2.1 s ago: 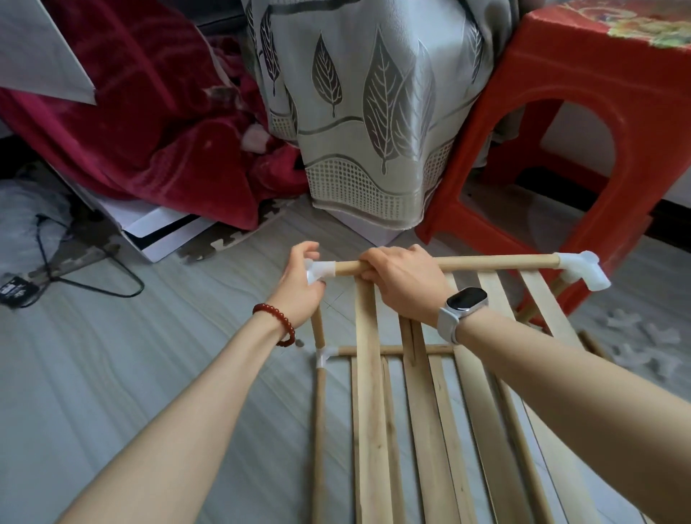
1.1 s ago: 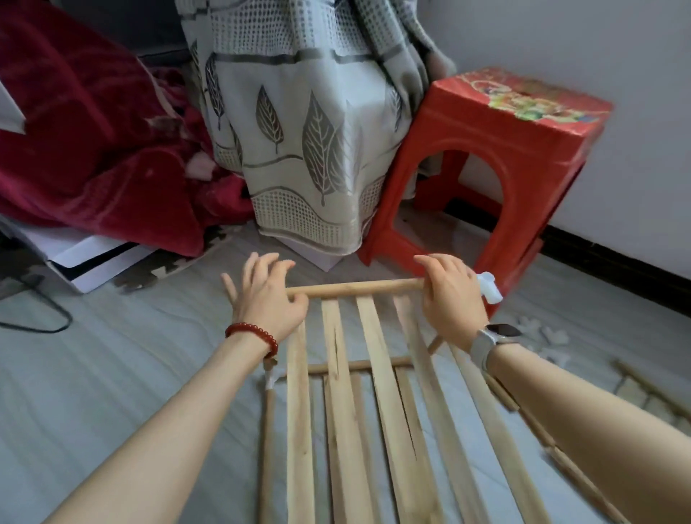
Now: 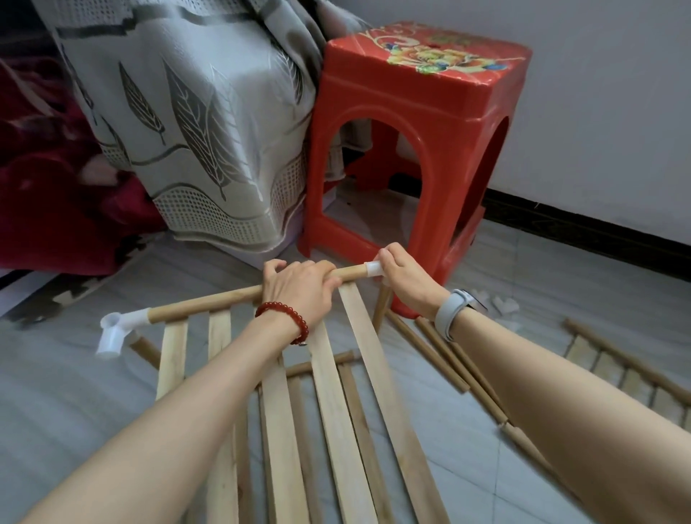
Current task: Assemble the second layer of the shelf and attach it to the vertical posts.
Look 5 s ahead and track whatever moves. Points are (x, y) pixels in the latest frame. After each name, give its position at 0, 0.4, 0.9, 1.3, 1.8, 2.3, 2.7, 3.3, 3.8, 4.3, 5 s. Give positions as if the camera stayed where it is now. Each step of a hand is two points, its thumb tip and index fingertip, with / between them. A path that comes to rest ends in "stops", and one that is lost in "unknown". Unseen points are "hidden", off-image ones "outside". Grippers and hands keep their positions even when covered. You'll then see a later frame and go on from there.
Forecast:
slatted wooden shelf frame with white connectors: (286, 405) (285, 432) (285, 432) (285, 432) (285, 432) (285, 432) (285, 432) (285, 432) (285, 432) (258, 454) (149, 415)
round wooden rod: hidden outside outside outside outside outside (639, 414) (465, 446) (545, 432) (562, 462) (322, 434)
round wooden rod: hidden outside outside outside outside outside (662, 415) (462, 455) (466, 513) stops
left hand: (333, 266)/(335, 268) (375, 319)/(370, 298) (473, 473)/(451, 468) (539, 387)/(536, 355) (602, 452)/(606, 420) (582, 478)/(579, 445) (564, 415)/(556, 395) (494, 405)/(481, 386) (461, 461)/(445, 417) outside outside
right hand: (378, 247)/(374, 261) (437, 315)/(421, 307) (518, 461)/(477, 446) (621, 463)/(592, 450) outside outside (641, 497)/(660, 505) (507, 523)/outside (578, 400)/(577, 404) (672, 391)/(632, 358) (418, 405)/(393, 398)

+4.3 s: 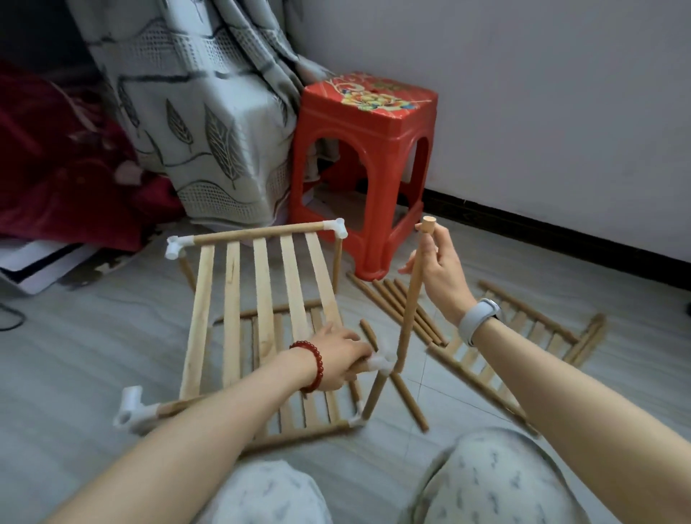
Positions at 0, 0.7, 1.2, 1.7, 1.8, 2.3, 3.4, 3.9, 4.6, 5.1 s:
slatted wooden shelf frame with white connectors: (265, 324) (196, 310) (238, 312) (240, 313) (241, 313) (241, 314) (245, 309) (249, 308) (244, 307) (241, 311)
round wooden rod: (413, 295) (301, 315) (296, 337) (298, 341) (297, 337) (293, 332) (287, 352) (285, 354) (282, 349) (282, 359)
left hand: (354, 368)/(366, 355) (160, 371)/(122, 369) (154, 390)/(138, 369) (155, 384)/(141, 371) (160, 383)/(141, 369) (165, 380)/(143, 371) (163, 361)/(148, 367) (162, 368)/(134, 365) (157, 354)/(167, 341) (172, 358)/(171, 339)
right hand: (423, 232)/(415, 226) (347, 274)/(337, 277) (343, 294)/(335, 290) (351, 296)/(333, 303) (350, 292)/(331, 298) (343, 284)/(323, 290) (233, 382)/(245, 371) (218, 386)/(230, 383) (210, 381)/(221, 375) (235, 374)/(226, 361)

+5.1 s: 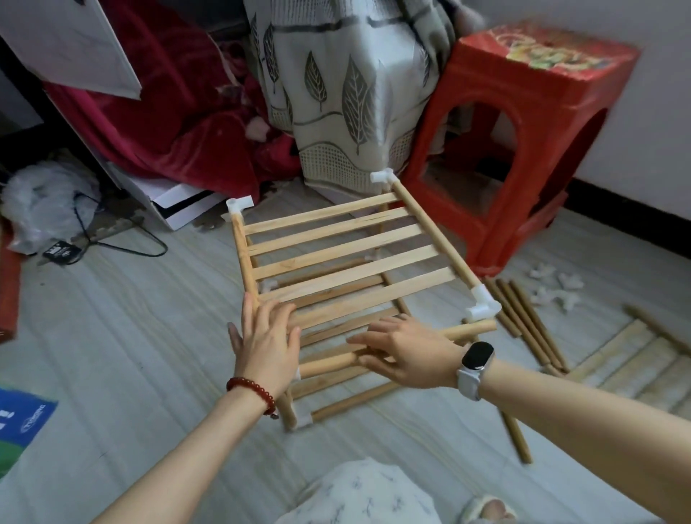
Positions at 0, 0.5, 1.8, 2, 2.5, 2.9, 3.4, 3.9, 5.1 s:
slatted wooden shelf frame with white connectors: (351, 283) (346, 289) (344, 290) (345, 289) (348, 285) (348, 288) (343, 288) (337, 279) (321, 279)
round wooden rod: (396, 348) (378, 351) (389, 357) (388, 356) (381, 355) (378, 357) (378, 357) (334, 351) (292, 343)
left hand: (294, 320)/(293, 300) (427, 282)/(446, 239) (468, 336)/(466, 333) (470, 335)/(466, 333) (469, 331)/(465, 327) (471, 331)/(466, 329) (461, 335)/(441, 345) (427, 350)/(407, 352) (427, 363)/(404, 347)
right hand: (354, 354)/(344, 336) (460, 291)/(460, 303) (496, 304)/(490, 319) (493, 305)/(488, 319) (491, 295)/(494, 316) (479, 299)/(487, 321) (501, 288)/(474, 300) (462, 315)/(444, 323) (402, 304)/(409, 321)

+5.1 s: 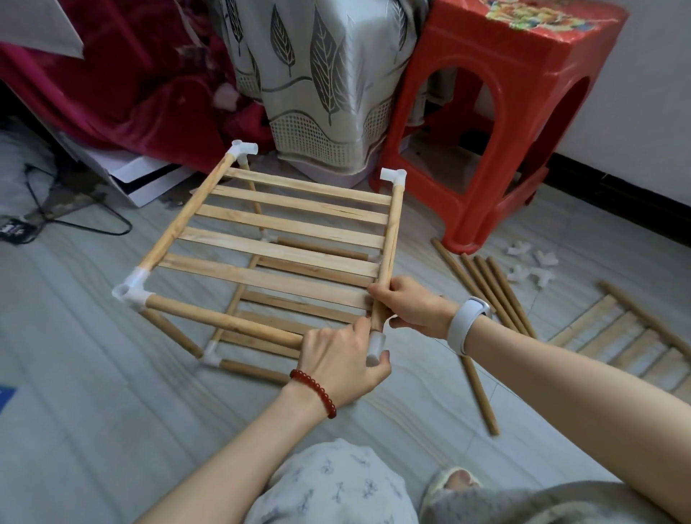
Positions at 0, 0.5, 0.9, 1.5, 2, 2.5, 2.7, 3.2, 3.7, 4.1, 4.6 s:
slatted wooden shelf frame with white connectors: (279, 259) (280, 255) (282, 258) (280, 250) (288, 249) (280, 261) (276, 267) (293, 253) (288, 270) (222, 290) (228, 295)
round wooden rod: (248, 327) (247, 322) (245, 321) (240, 316) (234, 293) (201, 287) (187, 298) (213, 311) (192, 283) (109, 263) (123, 249)
round wooden rod: (475, 380) (475, 380) (475, 380) (475, 380) (475, 380) (475, 380) (475, 380) (470, 358) (476, 323) (493, 299) (454, 314)
left hand: (388, 344)/(366, 328) (381, 339)/(365, 333) (382, 339)/(362, 327) (367, 341)/(339, 344) (346, 337)/(328, 323) (322, 324)/(318, 299) (339, 288)/(341, 265) (411, 243)/(417, 200) (420, 306)/(419, 248) (374, 336)/(334, 345) (353, 355)/(332, 350)
right hand: (367, 285)/(372, 301) (365, 285)/(369, 305) (362, 289)/(368, 310) (376, 258)/(367, 268) (363, 270)/(357, 285) (364, 265)/(363, 281) (376, 293)/(375, 303) (466, 359)/(474, 355) (463, 313)/(462, 311) (460, 288)/(463, 286) (425, 307)/(422, 301)

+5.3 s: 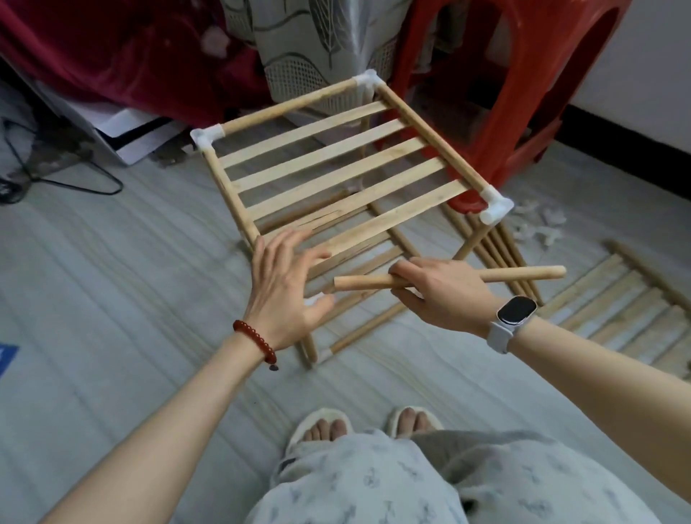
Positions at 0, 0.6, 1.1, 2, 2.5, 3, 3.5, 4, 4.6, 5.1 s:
slatted wooden shelf frame with white connectors: (345, 205) (349, 208) (355, 211) (366, 215) (356, 221) (350, 215) (354, 211) (354, 217) (357, 203) (360, 209)
round wooden rod: (289, 106) (299, 104) (311, 107) (317, 103) (321, 104) (337, 103) (348, 99) (352, 99) (351, 99) (358, 98)
round wooden rod: (448, 278) (425, 266) (405, 275) (412, 282) (419, 286) (419, 286) (419, 286) (419, 286) (419, 286) (409, 302)
left hand: (334, 295)/(326, 259) (290, 247)/(266, 201) (277, 240)/(261, 204) (293, 257)/(255, 214) (427, 232)/(444, 186) (444, 211)/(486, 191) (440, 222)/(488, 202) (502, 214)/(475, 222) (505, 187)/(469, 204) (532, 287)/(498, 275)
right hand: (392, 282)/(392, 274) (358, 290)/(365, 284) (325, 298)/(343, 306) (355, 296)/(356, 291) (486, 227)/(491, 243) (487, 233)/(497, 244) (480, 244)/(495, 250) (483, 258)/(503, 258) (491, 252)/(506, 259) (502, 260)/(504, 273)

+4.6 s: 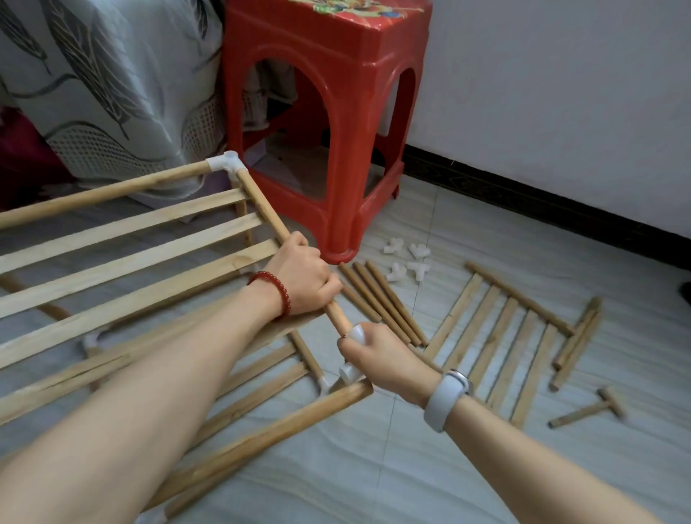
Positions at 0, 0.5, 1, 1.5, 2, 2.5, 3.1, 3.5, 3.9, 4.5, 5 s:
slatted wooden shelf frame with white connectors: (151, 324) (145, 340) (151, 338) (153, 338) (157, 332) (159, 339) (101, 331) (69, 349) (55, 348) (75, 339) (73, 323)
round wooden rod: (103, 193) (99, 197) (99, 197) (103, 196) (111, 193) (105, 192) (139, 177) (120, 192) (114, 200) (128, 191) (137, 190)
round wooden rod: (243, 448) (219, 482) (212, 460) (211, 461) (195, 462) (185, 467) (40, 462) outside outside outside outside
left hand: (339, 264)/(314, 280) (378, 398)/(347, 378) (342, 399)/(339, 384) (343, 402)/(329, 389) (348, 409)/(322, 399) (368, 396)/(340, 379) (240, 471)/(232, 443) (224, 489)/(200, 470) (219, 478)/(193, 478) (228, 465)/(187, 458) (198, 454)/(158, 486)
right hand: (342, 339)/(357, 350) (356, 346)/(361, 362) (362, 346)/(362, 365) (369, 321)/(352, 356) (364, 331)/(331, 331) (318, 308)/(318, 336) (246, 371)/(252, 392) (206, 385)/(213, 414) (204, 389)/(212, 418) (238, 284)/(240, 305) (241, 302)/(242, 311)

